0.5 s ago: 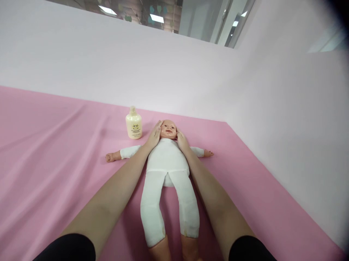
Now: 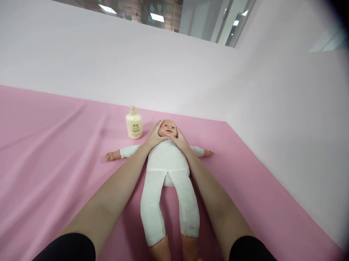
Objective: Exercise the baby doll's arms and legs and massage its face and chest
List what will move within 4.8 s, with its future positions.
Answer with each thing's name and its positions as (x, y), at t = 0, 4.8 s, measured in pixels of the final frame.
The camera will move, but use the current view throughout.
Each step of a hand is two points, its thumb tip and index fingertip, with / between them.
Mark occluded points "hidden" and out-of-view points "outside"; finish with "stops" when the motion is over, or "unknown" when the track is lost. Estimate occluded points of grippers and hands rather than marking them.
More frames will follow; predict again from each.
left hand: (170, 138)/(162, 120) (159, 137)/(159, 120)

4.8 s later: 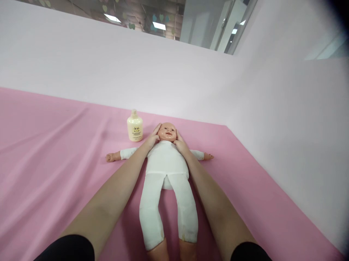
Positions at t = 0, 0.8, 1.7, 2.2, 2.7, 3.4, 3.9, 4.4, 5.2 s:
baby doll in white outfit: (167, 170) (167, 170) (165, 170) (165, 171) (170, 175) (167, 182) (168, 176) (167, 175) (165, 174)
left hand: (159, 140)/(160, 124) (166, 134)/(163, 123) (127, 108)/(137, 111) (131, 102)/(141, 103) (186, 156)/(187, 151) unknown

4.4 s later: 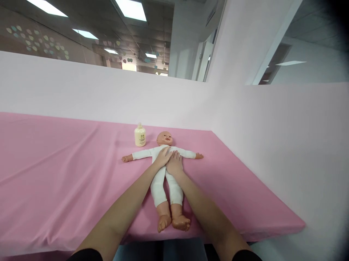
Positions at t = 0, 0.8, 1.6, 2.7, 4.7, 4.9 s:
left hand: (171, 152)/(173, 149) (160, 153)/(158, 148) (147, 152)/(143, 148) (148, 153)/(144, 149) (157, 149)/(156, 141) (160, 152)/(161, 144)
right hand: (166, 160)/(171, 151) (165, 162)/(165, 153) (183, 151)/(187, 149) (171, 151)/(171, 147) (182, 150)/(183, 140) (180, 153)/(174, 146)

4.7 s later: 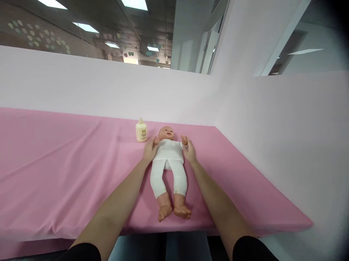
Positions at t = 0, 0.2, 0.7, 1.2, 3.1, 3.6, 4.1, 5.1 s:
right hand: (184, 145)/(185, 136) (181, 149)/(176, 141) (194, 144)/(199, 137) (185, 146)/(186, 137) (190, 144)/(196, 136) (183, 146)/(185, 138) unknown

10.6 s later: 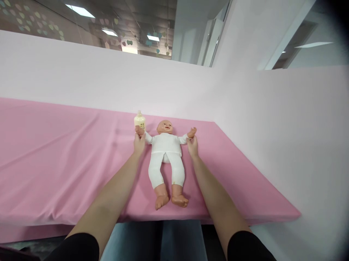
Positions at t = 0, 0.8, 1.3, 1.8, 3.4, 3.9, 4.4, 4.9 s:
left hand: (145, 134)/(143, 132) (136, 134)/(136, 133) (155, 138)/(154, 132) (141, 134)/(140, 132) (136, 134)/(138, 131) (158, 139)/(157, 133) (141, 134)/(139, 132) (151, 136)/(149, 131)
right hand: (187, 138)/(191, 131) (193, 138)/(199, 134) (179, 140)/(181, 133) (190, 138)/(196, 131) unknown

